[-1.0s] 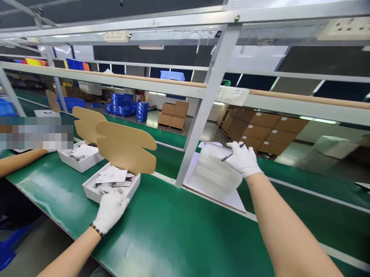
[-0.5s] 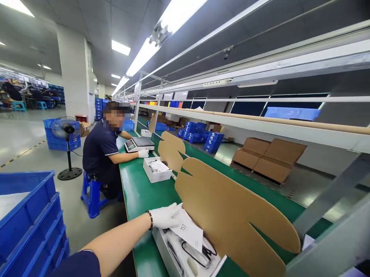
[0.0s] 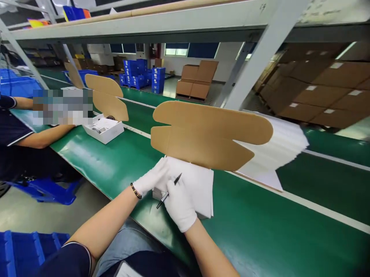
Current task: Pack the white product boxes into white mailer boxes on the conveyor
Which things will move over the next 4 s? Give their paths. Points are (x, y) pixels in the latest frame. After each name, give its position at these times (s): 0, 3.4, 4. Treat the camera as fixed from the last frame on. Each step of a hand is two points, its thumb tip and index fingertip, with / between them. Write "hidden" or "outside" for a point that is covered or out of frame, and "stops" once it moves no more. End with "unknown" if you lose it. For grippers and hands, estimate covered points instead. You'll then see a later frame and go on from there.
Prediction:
white mailer box: (185, 189) (203, 167) (202, 192)
black pen: (169, 190) (237, 188) (312, 264)
right hand: (169, 190)/(168, 187) (228, 183)/(232, 187) (295, 248)/(268, 223)

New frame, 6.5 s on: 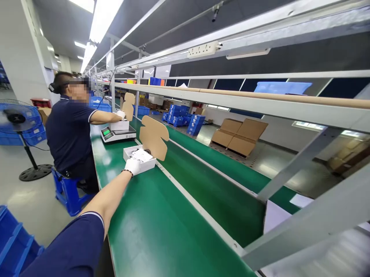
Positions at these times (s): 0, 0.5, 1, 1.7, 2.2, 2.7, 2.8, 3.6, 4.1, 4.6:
white mailer box: (140, 158) (168, 218) outside outside outside outside outside outside outside outside
left hand: (147, 162)/(146, 157) (181, 242)/(180, 233) outside/(227, 274) outside/(218, 267) (205, 200)/(202, 189) (202, 225)/(216, 233) (210, 249)/(214, 250) outside/(168, 267) outside/(195, 259) (210, 269)/(205, 243)

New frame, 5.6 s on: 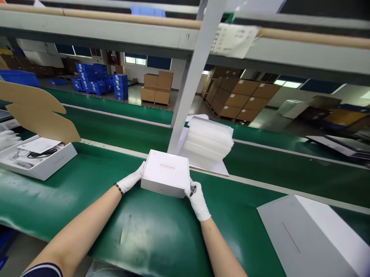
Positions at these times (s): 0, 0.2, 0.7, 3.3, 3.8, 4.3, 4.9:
white mailer box: (166, 173) (167, 176) (166, 208) (285, 216) stops
white mailer box: (38, 157) (38, 157) (38, 157) (38, 157) (37, 161) (121, 197) (159, 200)
black pen: (193, 190) (196, 192) (234, 258) (226, 132) (202, 169) (165, 227) (165, 198)
white foam sheet: hidden hidden hidden (212, 125) (184, 148) (145, 180) (159, 191)
right hand: (184, 185)/(189, 183) (189, 185)/(194, 190) (220, 264)/(210, 239) (215, 132)/(222, 127) unknown

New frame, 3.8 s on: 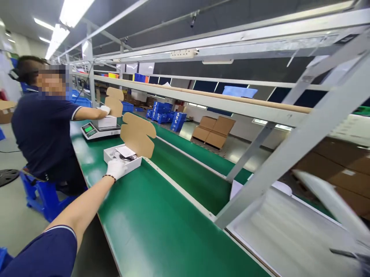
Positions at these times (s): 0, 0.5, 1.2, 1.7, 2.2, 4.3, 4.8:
white mailer box: (123, 158) (174, 235) (211, 273) (207, 267) outside (220, 241) (227, 235)
black pen: outside outside (216, 276) outside outside outside outside
white foam sheet: (265, 225) (206, 233) (212, 258) (210, 263) hidden hidden hidden
left hand: (128, 166)/(125, 159) (188, 275)/(189, 275) (211, 267)/(219, 238) unknown

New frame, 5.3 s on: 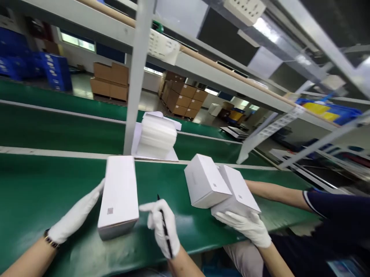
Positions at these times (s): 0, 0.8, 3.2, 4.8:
white mailer box: (119, 195) (126, 207) (217, 180) (217, 180)
white mailer box: outside outside (111, 212) (122, 205)
black pen: (165, 226) (157, 156) (132, 219) hidden
left hand: (99, 192)/(106, 181) (105, 211)/(117, 187) (100, 203)/(104, 193) (96, 199)/(102, 186)
right hand: (157, 209)/(152, 214) (142, 158)/(148, 168) (134, 209)/(125, 205) unknown

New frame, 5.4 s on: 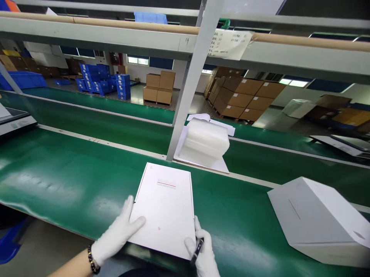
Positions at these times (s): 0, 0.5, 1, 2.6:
white mailer box: (164, 209) (167, 171) (166, 169) (173, 213)
black pen: (197, 251) (182, 201) (201, 181) (213, 177)
left hand: (143, 213)/(138, 191) (149, 183)/(150, 171) (151, 159)/(148, 155) (157, 186)/(165, 200)
right hand: (187, 236)/(192, 237) (179, 191)/(184, 189) (197, 172)/(191, 177) (193, 174)/(202, 188)

